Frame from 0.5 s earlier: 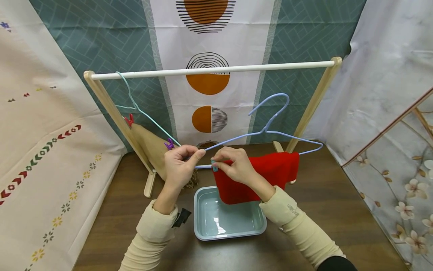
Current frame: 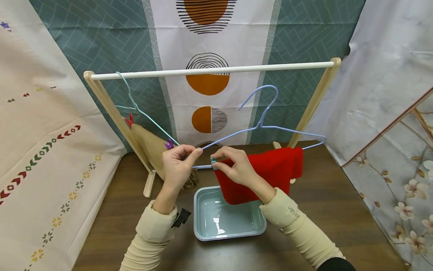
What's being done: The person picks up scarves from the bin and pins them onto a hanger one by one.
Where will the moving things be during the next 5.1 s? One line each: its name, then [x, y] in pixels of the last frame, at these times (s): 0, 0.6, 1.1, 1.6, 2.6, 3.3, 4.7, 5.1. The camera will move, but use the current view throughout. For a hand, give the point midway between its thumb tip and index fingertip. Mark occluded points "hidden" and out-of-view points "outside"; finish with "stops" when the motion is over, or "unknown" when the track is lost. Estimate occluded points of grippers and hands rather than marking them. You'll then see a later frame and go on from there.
lavender-blue hanger: [259, 126] [258, 129] [258, 131] [260, 133] [259, 131] [251, 117] [235, 101] [239, 106]
red scarf: [256, 175] [255, 178] [256, 181] [255, 183] [255, 182] [250, 170] [235, 155] [238, 163]
teal clothespin: [214, 163] [214, 159] [214, 158] [217, 159] [232, 220] [232, 220] [229, 216] [224, 216]
left hand: [197, 152] [197, 153] [197, 154] [198, 155] [196, 155] [189, 143] [178, 127] [180, 130]
right hand: [210, 162] [211, 160] [213, 155] [212, 154] [219, 170] [233, 204] [232, 214] [224, 218]

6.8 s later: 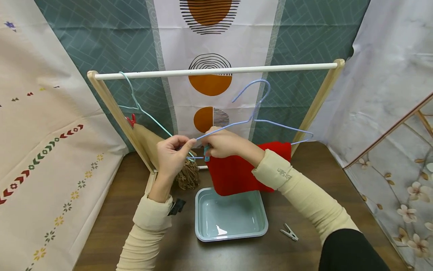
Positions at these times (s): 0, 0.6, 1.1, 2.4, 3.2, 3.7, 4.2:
lavender-blue hanger: [252, 120] [250, 118] [251, 122] [245, 120] [244, 124] [245, 118] [250, 119]
red scarf: [246, 169] [247, 172] [248, 172] [255, 170] [249, 173] [250, 163] [254, 166]
teal clothespin: [206, 153] [206, 153] [209, 153] [213, 155] [211, 157] [214, 157] [217, 157]
left hand: [190, 142] [191, 142] [194, 146] [200, 162] [193, 168] [199, 167] [203, 167]

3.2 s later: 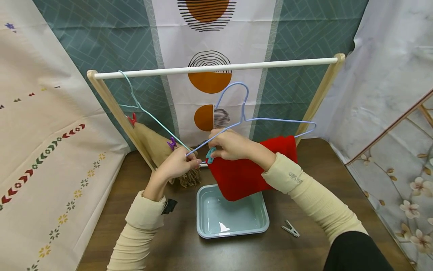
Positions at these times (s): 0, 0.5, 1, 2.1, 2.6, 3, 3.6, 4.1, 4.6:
lavender-blue hanger: [243, 121] [244, 115] [249, 117] [247, 115] [247, 118] [245, 121] [249, 121] [250, 122] [252, 124]
red scarf: [249, 170] [250, 161] [254, 163] [252, 164] [249, 167] [245, 171] [247, 171] [250, 172] [256, 175]
teal clothespin: [210, 155] [213, 154] [216, 154] [219, 146] [222, 146] [219, 149] [213, 157] [213, 151] [216, 152]
left hand: [193, 166] [199, 165] [203, 165] [202, 165] [200, 161] [193, 152] stops
right hand: [210, 156] [211, 155] [213, 154] [218, 148] [219, 147] [218, 152] [213, 158] [208, 155] [207, 152]

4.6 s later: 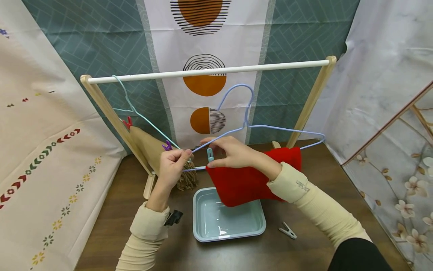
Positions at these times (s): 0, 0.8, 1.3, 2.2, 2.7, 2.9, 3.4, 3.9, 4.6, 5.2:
lavender-blue hanger: [246, 126] [243, 124] [240, 122] [234, 121] [234, 122] [234, 123] [235, 124] [237, 127] [241, 133] [241, 133]
red scarf: [250, 177] [250, 177] [246, 174] [239, 172] [240, 174] [239, 174] [239, 176] [239, 179] [240, 182] [240, 184]
teal clothespin: [210, 155] [208, 160] [205, 158] [198, 156] [197, 158] [197, 158] [198, 160] [197, 162] [200, 163] [200, 170]
gray clothespin: [288, 231] [288, 231] [288, 231] [288, 231] [286, 230] [286, 229] [287, 209] [295, 182] [285, 157] [284, 156]
left hand: [189, 156] [186, 156] [179, 156] [170, 155] [169, 155] [169, 155] [169, 157] [170, 158] stops
right hand: [202, 155] [221, 159] [261, 179] [283, 209] [281, 227] [282, 230] [283, 210] [293, 186] [287, 156] [295, 151]

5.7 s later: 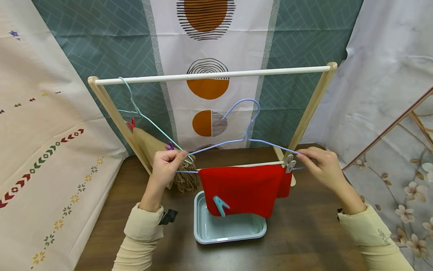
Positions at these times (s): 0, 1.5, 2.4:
lavender-blue hanger: [246, 139] [273, 114] [289, 95]
red scarf: [243, 190] [269, 167] [280, 149]
gray clothespin: [289, 163] [318, 155] [318, 146]
left hand: [178, 161] [190, 165] [217, 203]
right hand: [295, 155] [335, 147] [332, 141]

